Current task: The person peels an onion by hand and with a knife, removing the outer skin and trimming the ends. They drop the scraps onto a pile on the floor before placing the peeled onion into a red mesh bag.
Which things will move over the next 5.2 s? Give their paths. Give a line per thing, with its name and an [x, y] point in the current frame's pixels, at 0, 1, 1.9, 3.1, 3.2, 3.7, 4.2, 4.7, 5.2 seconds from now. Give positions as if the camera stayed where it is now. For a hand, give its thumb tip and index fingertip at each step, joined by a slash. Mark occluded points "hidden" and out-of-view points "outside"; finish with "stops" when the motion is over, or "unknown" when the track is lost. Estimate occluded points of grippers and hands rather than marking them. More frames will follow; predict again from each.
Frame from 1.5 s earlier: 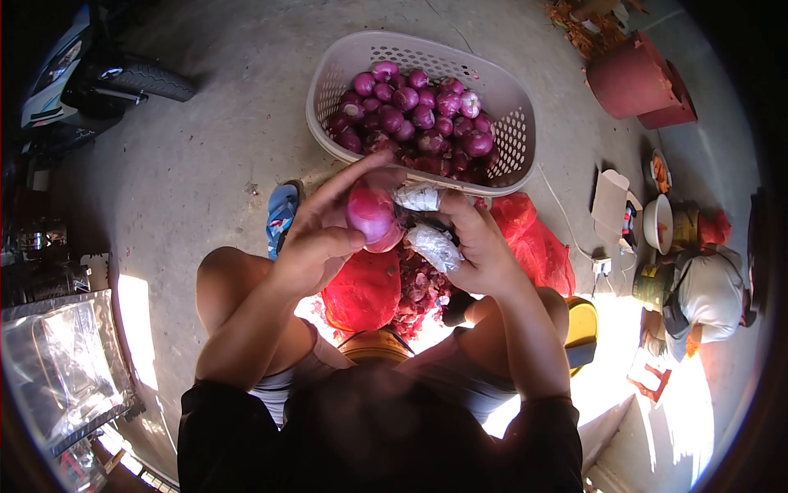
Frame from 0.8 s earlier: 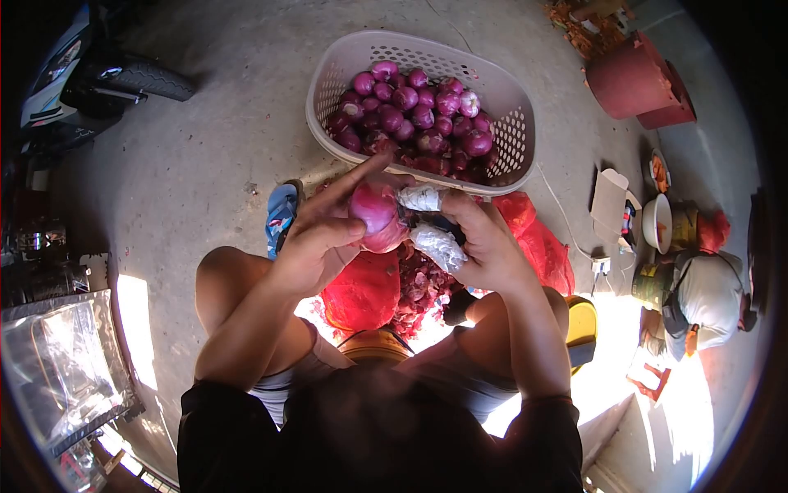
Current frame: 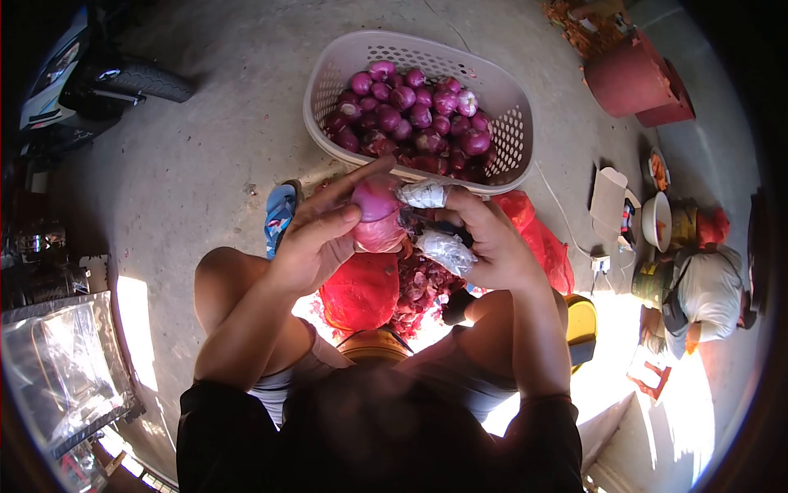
red onion: [379, 213] [372, 210] [372, 222] [372, 227] [369, 227] [367, 223] [359, 214] stops
left hand: [356, 209]/[386, 162] [339, 201]/[381, 156] [332, 200]/[384, 169] [329, 173]/[400, 178] [327, 172]/[401, 180] [326, 169]/[400, 182] [314, 164]/[386, 163] [319, 164]/[376, 167] [312, 166]/[375, 183]
right hand: [432, 253]/[418, 194] [429, 248]/[418, 189] [419, 255]/[412, 195] [438, 270]/[415, 209] [435, 271]/[413, 212] [422, 259]/[411, 209] [404, 243]/[400, 202] [423, 234]/[417, 189] [422, 255]/[416, 188]

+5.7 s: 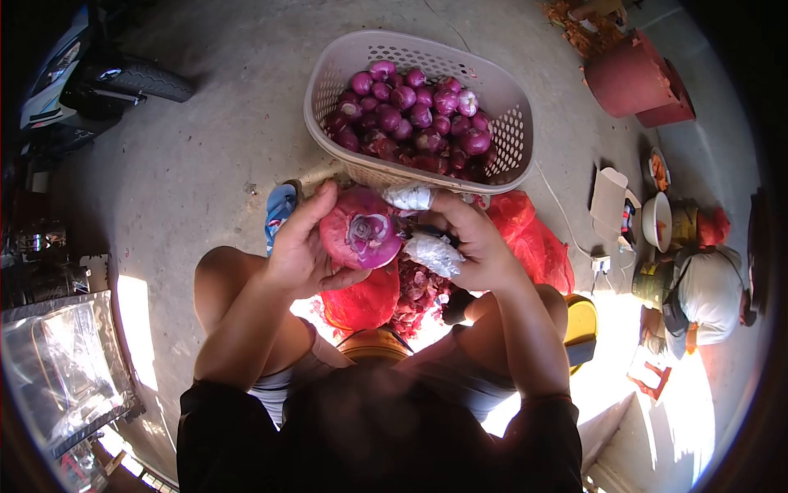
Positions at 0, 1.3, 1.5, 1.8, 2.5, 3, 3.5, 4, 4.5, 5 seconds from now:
red onion: [361, 229] [356, 227] [361, 228] [362, 231] [365, 221] [385, 211] [375, 204] [374, 211] [368, 200] [382, 206]
small knife with a blue handle: [421, 228] [434, 223] [422, 237] [420, 236] [431, 231] [432, 210] [445, 211] [433, 226] [445, 205] [430, 196]
left hand: [315, 172]/[381, 201] [312, 163]/[386, 199] [317, 167]/[381, 200] [325, 172]/[383, 208] [322, 172]/[374, 180] [374, 236]/[373, 176] [373, 246]/[369, 172] [371, 247]/[378, 170] [373, 231]/[362, 162] [398, 238]/[382, 171]
right hand: [412, 259]/[404, 196] [426, 244]/[425, 187] [419, 262]/[406, 201] [419, 262]/[401, 208] [420, 253]/[416, 193] [432, 237]/[432, 184] [435, 227]/[443, 168] [423, 246]/[420, 192] [434, 232]/[447, 178] [429, 228]/[439, 175]

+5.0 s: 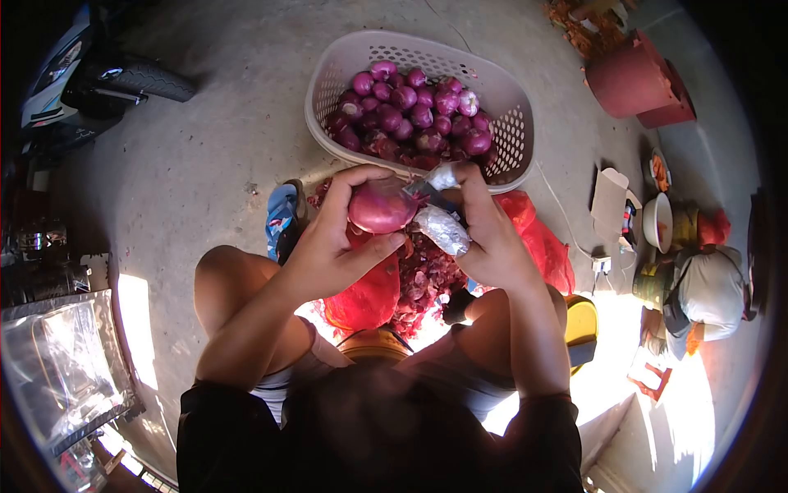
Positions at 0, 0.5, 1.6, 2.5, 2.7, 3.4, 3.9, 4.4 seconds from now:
red onion: [382, 205] [380, 212] [376, 211] [379, 210] [374, 207] [369, 192] [367, 200] [370, 209]
small knife with a blue handle: [430, 195] [427, 205] [423, 210] [429, 201] [424, 207] [448, 182] [428, 216] [424, 217]
left hand: [398, 237]/[383, 171] [393, 244]/[399, 180] [390, 245]/[395, 173] [397, 250]/[394, 173] [397, 248]/[391, 173] [376, 214]/[361, 155] [353, 193]/[371, 158] [353, 192]/[381, 167]
right hand: [429, 227]/[439, 174] [423, 231]/[428, 197] [418, 232]/[426, 204] [421, 231]/[424, 189] [416, 234]/[419, 201] [439, 212]/[440, 174] [419, 242]/[429, 187] [419, 243]/[414, 195]

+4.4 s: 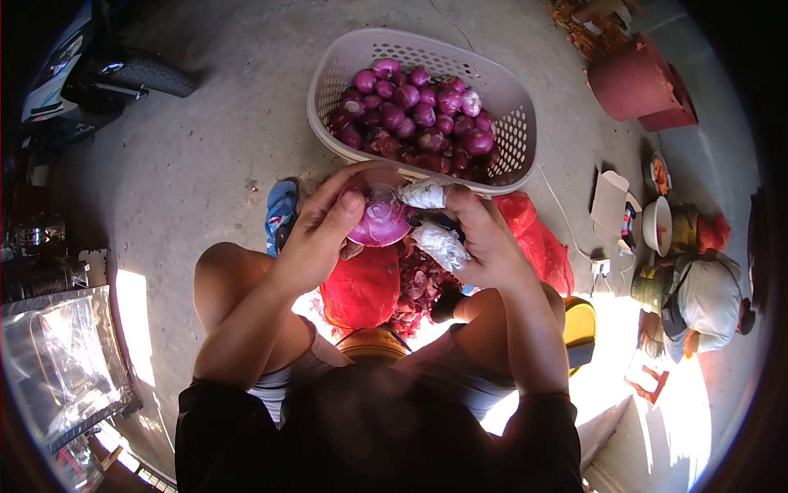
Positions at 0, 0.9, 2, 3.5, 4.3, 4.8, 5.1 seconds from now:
red onion: [374, 210] [375, 212] [373, 214] [371, 210] [372, 201] [374, 181] [369, 174]
left hand: [358, 192]/[386, 167] [358, 195]/[386, 168] [366, 195]/[391, 181] [358, 205]/[379, 164] [378, 210]/[376, 155] [388, 209]/[372, 139] [376, 201]/[359, 137]
right hand: [422, 244]/[419, 196] [423, 243]/[417, 191] [422, 255]/[414, 199] [411, 238]/[418, 190] [421, 245]/[430, 178] [419, 239]/[429, 173] [437, 244]/[431, 197]

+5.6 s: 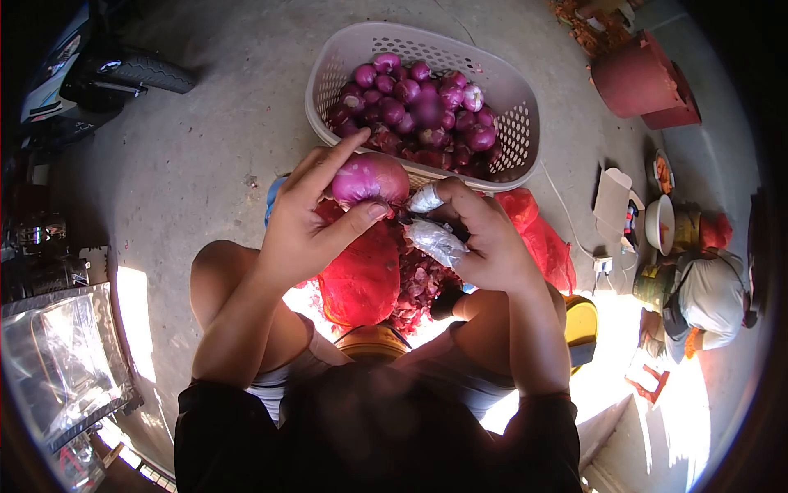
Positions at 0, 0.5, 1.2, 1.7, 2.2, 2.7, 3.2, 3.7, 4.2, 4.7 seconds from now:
red onion: [371, 184] [357, 199] [358, 180] [359, 177] [358, 178] [359, 175] [361, 174] [366, 181] [361, 183] [359, 184]
small knife with a blue handle: [427, 219] [434, 223] [417, 224] [415, 213] [420, 198] [421, 205] [445, 202] [427, 216] stops
left hand: [377, 204]/[366, 136] [327, 175]/[368, 154] [347, 191]/[335, 150] [358, 198]/[333, 155] [353, 197]/[330, 158] [347, 192]/[332, 145] [334, 180]/[353, 135] [385, 216]/[358, 124] stops
right hand: [423, 247]/[421, 201] [426, 249]/[420, 205] [404, 251]/[410, 194] [397, 234]/[405, 185] [403, 216]/[417, 174] [405, 225]/[425, 166] [417, 221]/[443, 166] [425, 245]/[418, 190] [416, 234]/[410, 188] [411, 234]/[420, 183]

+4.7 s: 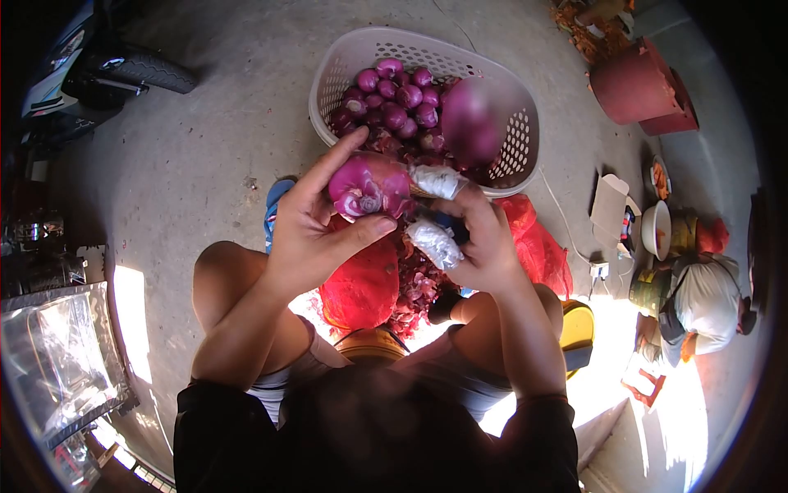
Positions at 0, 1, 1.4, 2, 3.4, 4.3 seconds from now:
red onion: [368, 189] [379, 197] [361, 192] [323, 177] hidden hidden
small knife with a blue handle: [433, 217] [448, 189] [446, 185] [433, 246] [443, 239] [368, 235]
red mesh bag: [359, 280] [359, 280] [359, 280] [359, 280] [354, 264] [353, 262]
left hand: [390, 226]/[364, 133] [395, 243]/[386, 149] [359, 219]/[358, 140] [282, 160]/[335, 132] [316, 266]/[318, 244] [357, 234]/[360, 227]
right hand: [416, 238]/[426, 189] [434, 207]/[443, 159] [439, 208]/[447, 162] [423, 268]/[409, 232] [441, 253]/[439, 205] [371, 262]/[380, 208]

